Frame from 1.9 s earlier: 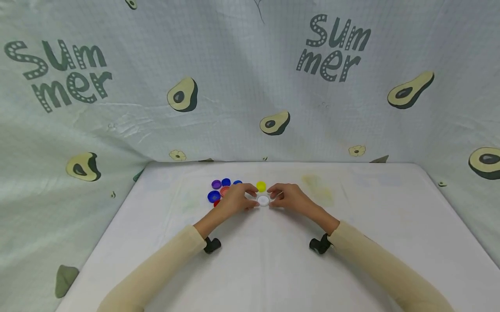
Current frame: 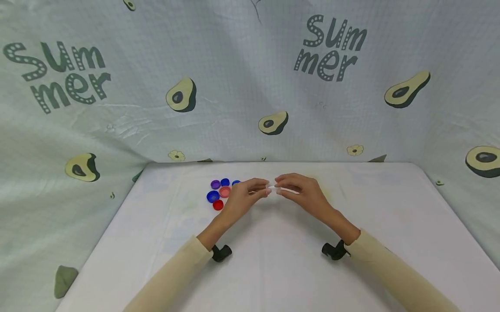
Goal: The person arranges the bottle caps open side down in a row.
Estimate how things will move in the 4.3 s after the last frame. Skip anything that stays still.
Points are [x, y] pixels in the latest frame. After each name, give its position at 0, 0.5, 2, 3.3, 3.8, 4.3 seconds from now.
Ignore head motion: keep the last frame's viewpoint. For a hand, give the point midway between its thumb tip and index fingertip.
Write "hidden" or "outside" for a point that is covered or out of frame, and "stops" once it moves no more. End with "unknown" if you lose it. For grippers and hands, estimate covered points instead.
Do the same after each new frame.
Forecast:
white bottle cap: [273, 186] [279, 183] [295, 185] [305, 177] [305, 171] [304, 172]
left hand: [266, 187] [271, 183] [289, 187] [301, 176] stops
right hand: [274, 191] [282, 181] [295, 187] [305, 177] stops

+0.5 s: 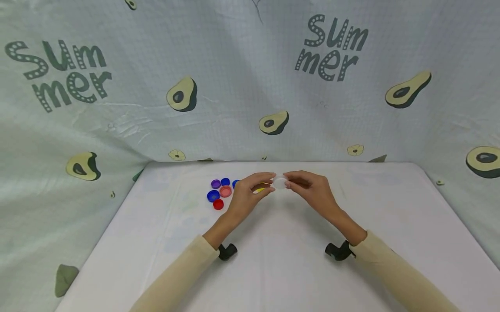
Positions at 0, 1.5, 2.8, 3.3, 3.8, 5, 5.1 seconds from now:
white bottle cap: [280, 183] [295, 184] [306, 177] [305, 171] [304, 172] [302, 180] [302, 180]
left hand: [271, 182] [289, 186] [302, 175] [301, 171] [298, 174] [296, 181] [296, 181]
right hand: [282, 181] [295, 186] [305, 177] [305, 172] [304, 174] [300, 181] [300, 182]

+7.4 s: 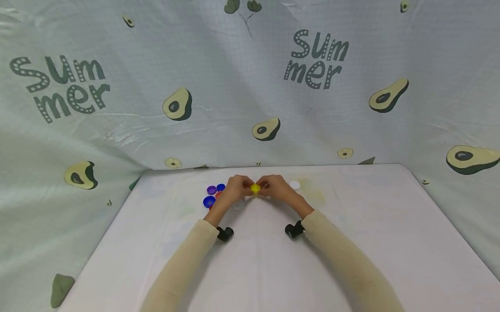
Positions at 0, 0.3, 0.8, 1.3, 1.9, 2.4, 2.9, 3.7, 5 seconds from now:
yellow bottle cap: [255, 188] [259, 186] [263, 186] [264, 189] [275, 189] [282, 184] [287, 184] [299, 188] [317, 197]
left hand: [250, 189] [255, 186] [258, 187] [259, 190] [270, 190] [277, 185] [281, 184] [293, 188] [312, 197]
right hand: [254, 190] [257, 187] [261, 188] [262, 192] [275, 190] [282, 186] [285, 183] [297, 191] [316, 198]

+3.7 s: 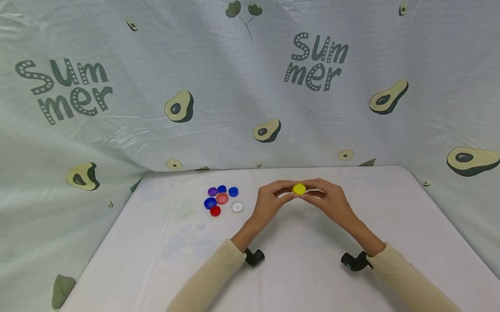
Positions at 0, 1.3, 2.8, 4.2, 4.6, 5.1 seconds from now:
yellow bottle cap: [299, 189] [318, 198] [308, 180] [307, 184] stops
left hand: [293, 190] [313, 198] [304, 181] [302, 186] [302, 186] [288, 181]
right hand: [298, 192] [316, 200] [306, 181] [305, 184] [304, 185] [300, 185]

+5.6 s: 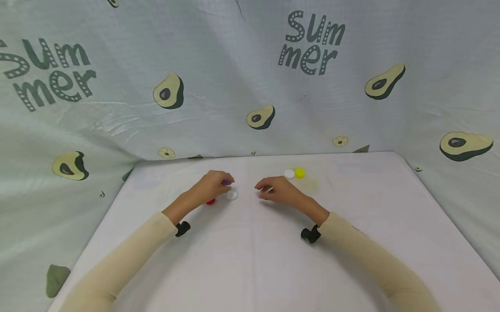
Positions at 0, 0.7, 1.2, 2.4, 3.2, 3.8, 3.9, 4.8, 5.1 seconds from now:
white bottle cap: [232, 194] [232, 195] [234, 194] [253, 198] [274, 192] [284, 194] [284, 194] [295, 182] [299, 180]
left hand: [230, 186] [224, 195] [227, 194] [247, 199] [268, 193] [277, 195] [278, 193] [292, 182] [295, 180]
right hand: [254, 193] [233, 194] [233, 194] [254, 199] [276, 194] [285, 196] [286, 194] [299, 181] [301, 180]

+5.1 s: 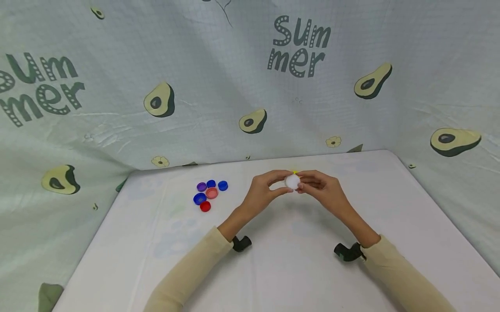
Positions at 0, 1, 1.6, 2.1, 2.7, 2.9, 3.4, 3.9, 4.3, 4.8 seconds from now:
white bottle cap: [293, 182] [298, 181] [304, 179] [308, 172] [308, 170] [309, 168] [309, 170] [309, 169] [310, 169] [306, 175]
left hand: [289, 182] [294, 182] [300, 180] [303, 173] [303, 171] [305, 168] [305, 172] [306, 170] [306, 170] [301, 176]
right hand: [295, 182] [298, 185] [304, 182] [307, 176] [306, 173] [307, 170] [308, 173] [308, 171] [308, 171] [304, 175]

